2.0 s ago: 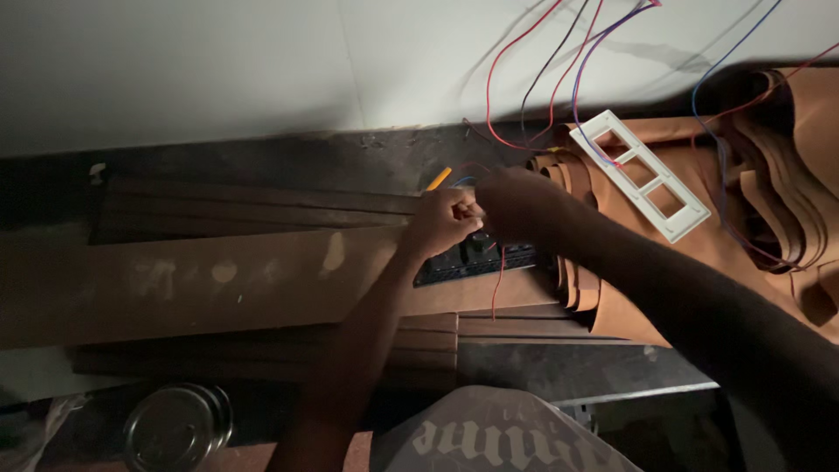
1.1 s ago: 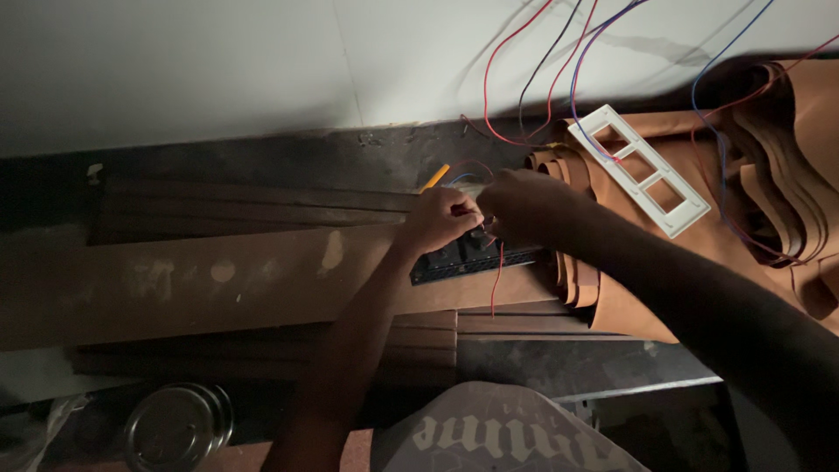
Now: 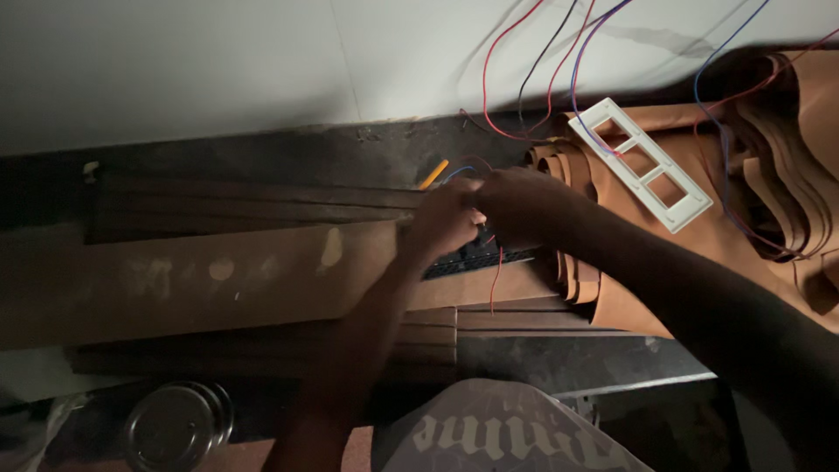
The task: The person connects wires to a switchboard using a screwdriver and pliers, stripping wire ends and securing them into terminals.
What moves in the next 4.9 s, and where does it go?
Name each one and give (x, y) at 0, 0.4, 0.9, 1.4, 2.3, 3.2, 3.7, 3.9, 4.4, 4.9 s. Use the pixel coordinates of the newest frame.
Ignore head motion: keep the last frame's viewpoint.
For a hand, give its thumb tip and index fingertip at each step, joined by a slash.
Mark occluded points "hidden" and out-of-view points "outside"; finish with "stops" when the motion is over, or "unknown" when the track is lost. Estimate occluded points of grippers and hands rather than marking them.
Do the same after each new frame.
left hand: (479, 219)/(484, 201) (478, 223)/(476, 223) (469, 223)/(476, 224) (475, 216)/(478, 216) (488, 218)/(480, 214) (500, 264)/(495, 223) (522, 269)/(507, 212) (522, 268)/(507, 209) (521, 272)/(507, 210) (522, 270)/(513, 213)
right hand: (508, 227)/(490, 221) (507, 229)/(507, 224) (492, 247)/(492, 231) (491, 223)/(505, 215) (493, 227)/(504, 219) (510, 234)/(494, 219) (516, 220)/(523, 215) (503, 229)/(504, 222) (538, 225)/(548, 222) (532, 221)/(534, 211)

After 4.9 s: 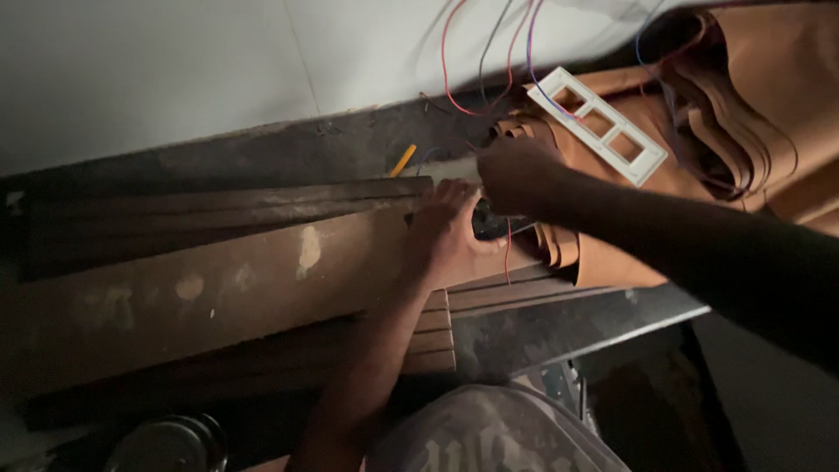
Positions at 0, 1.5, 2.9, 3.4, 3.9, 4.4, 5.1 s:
left hand: (499, 246)/(484, 190) (497, 246)/(480, 197) (496, 246)/(479, 201) (497, 245)/(481, 198) (494, 246)/(481, 203) (491, 246)/(475, 193) (491, 245)/(466, 189)
right hand: (502, 197)/(503, 187) (497, 209)/(498, 198) (502, 200)/(513, 198) (499, 211)/(506, 198) (488, 236)/(499, 231) (503, 218)/(504, 210) (523, 198)/(525, 186)

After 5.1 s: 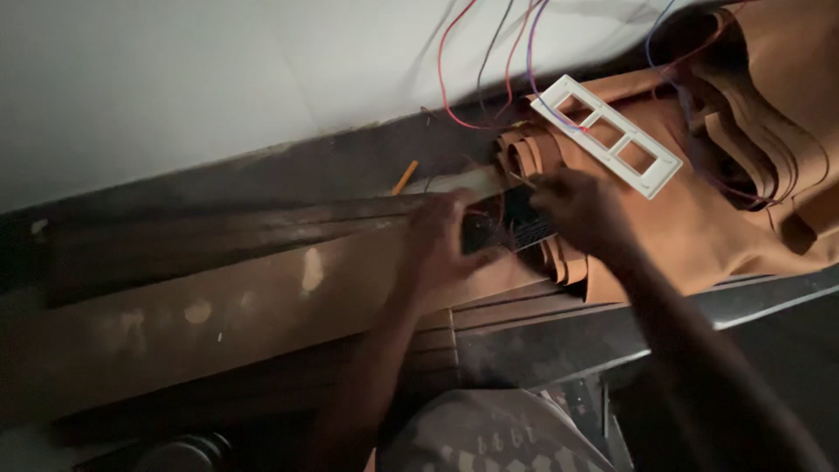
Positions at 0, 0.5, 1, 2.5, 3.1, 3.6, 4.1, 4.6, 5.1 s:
yellow-handled screwdriver: (535, 186) (550, 197) (530, 202) (572, 217) (541, 214) (545, 235) (553, 223) (566, 210) (572, 215)
short red jumper wire: (477, 214) (485, 207) (491, 199) (518, 195) (512, 198) (512, 200) (516, 202) stops
left hand: (501, 250)/(471, 193) (478, 198)/(477, 199) (494, 180)/(475, 185) (497, 200)/(518, 181) (500, 204)/(517, 194) (500, 197)/(518, 193) (514, 198)/(518, 195) stops
right hand: (533, 198)/(534, 184) (549, 204)/(557, 206) (531, 220)/(538, 207) (568, 228)/(573, 216) (533, 228)/(533, 207) (528, 227)/(547, 193) (533, 228)/(547, 205) (536, 212)/(532, 234) (536, 210)/(527, 218)

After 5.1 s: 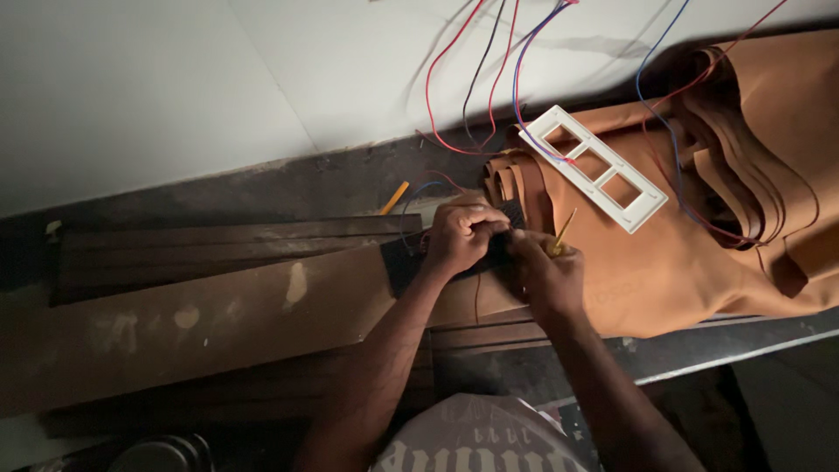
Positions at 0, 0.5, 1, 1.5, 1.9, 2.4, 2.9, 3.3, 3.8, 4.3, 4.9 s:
yellow-handled screwdriver: (557, 243) (549, 228) (555, 233) (541, 231) (531, 224) (535, 206) (552, 240) (541, 224) hidden hidden hidden
short red jumper wire: (505, 228) (506, 225) (506, 222) (507, 222) (505, 217) (503, 204) (508, 205) (508, 205) (490, 201) (491, 202) (500, 204)
left hand: (500, 221)/(503, 222) (495, 223)/(503, 222) (507, 222)/(505, 219) (504, 221)/(504, 216) (505, 219)/(502, 215) (497, 206)/(499, 201) (496, 205)/(495, 197) (493, 201)/(498, 197) (486, 195)/(492, 191) (484, 202)/(489, 197) (497, 200)/(498, 202)
right hand: (521, 235)/(514, 242) (523, 231)/(518, 229) (522, 235)/(521, 224) (517, 230)/(524, 223) (520, 222)/(523, 214) (518, 208)/(527, 215) (541, 246)/(541, 229) (522, 235)/(529, 221) (511, 223)/(514, 223) (502, 229)/(493, 224) (527, 219)/(536, 213)

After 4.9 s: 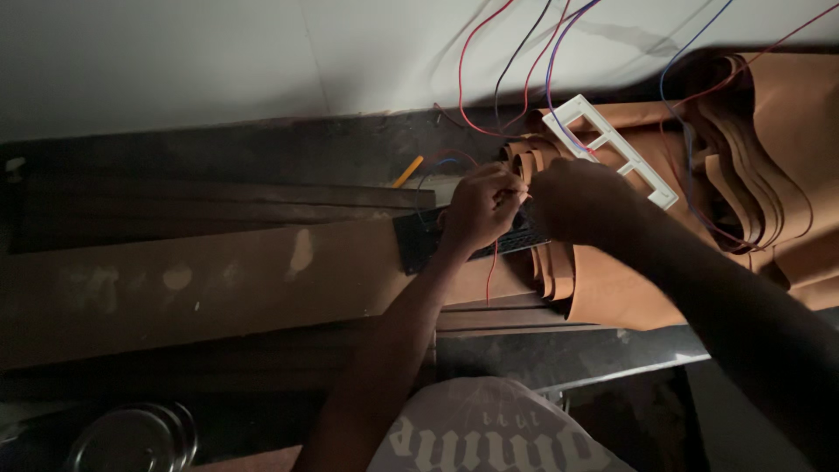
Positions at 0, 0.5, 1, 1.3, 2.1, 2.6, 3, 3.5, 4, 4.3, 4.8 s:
yellow-handled screwdriver: hidden (541, 201) (541, 200) hidden hidden (566, 199) (560, 195) (551, 198) (562, 197) (562, 199) (585, 218)
left hand: (518, 190)/(519, 192) (512, 199)/(522, 193) (508, 203)/(517, 195) (527, 231)/(541, 192) (531, 228)/(533, 215) (547, 241)/(538, 205) (507, 217)/(530, 193) (505, 213)/(518, 195) (507, 226)/(531, 202) (508, 230)/(536, 198) (511, 225)/(542, 196)
right hand: (544, 213)/(552, 207) (538, 207)/(547, 202) (527, 211)/(537, 212) (539, 201)/(540, 204) (539, 214)/(534, 216) (541, 217)/(536, 216) (540, 214)/(540, 209) (537, 211)/(544, 204) (540, 215)/(538, 207) (536, 217)/(537, 217) (570, 227)/(576, 212)

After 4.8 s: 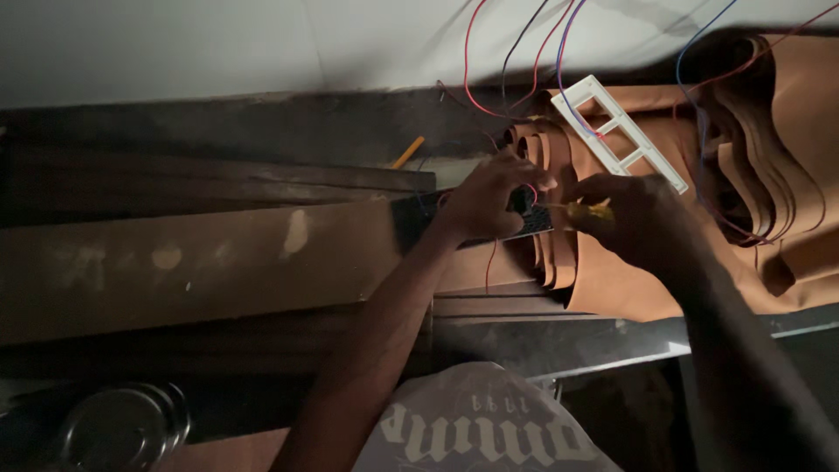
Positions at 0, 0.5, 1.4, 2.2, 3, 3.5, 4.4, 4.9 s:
yellow-handled screwdriver: (587, 210) (567, 199) (532, 201) hidden (546, 199) (549, 189) (548, 191) (556, 192)
short red jumper wire: (532, 191) (536, 195) hidden hidden hidden (532, 182) (529, 178) (539, 158)
left hand: (511, 216)/(544, 186) (530, 222)/(540, 197) (530, 229)/(539, 192) (530, 223)/(541, 197) (530, 213)/(541, 190) (530, 165)/(524, 175) (537, 186)/(530, 182) (526, 158)/(521, 165)
right hand: (572, 218)/(578, 203) (558, 213)/(554, 197) (528, 213)/(558, 199) (538, 201)/(562, 192) (549, 196)/(555, 184) (540, 202)/(553, 189) (549, 201)/(551, 195) (553, 203)/(563, 190)

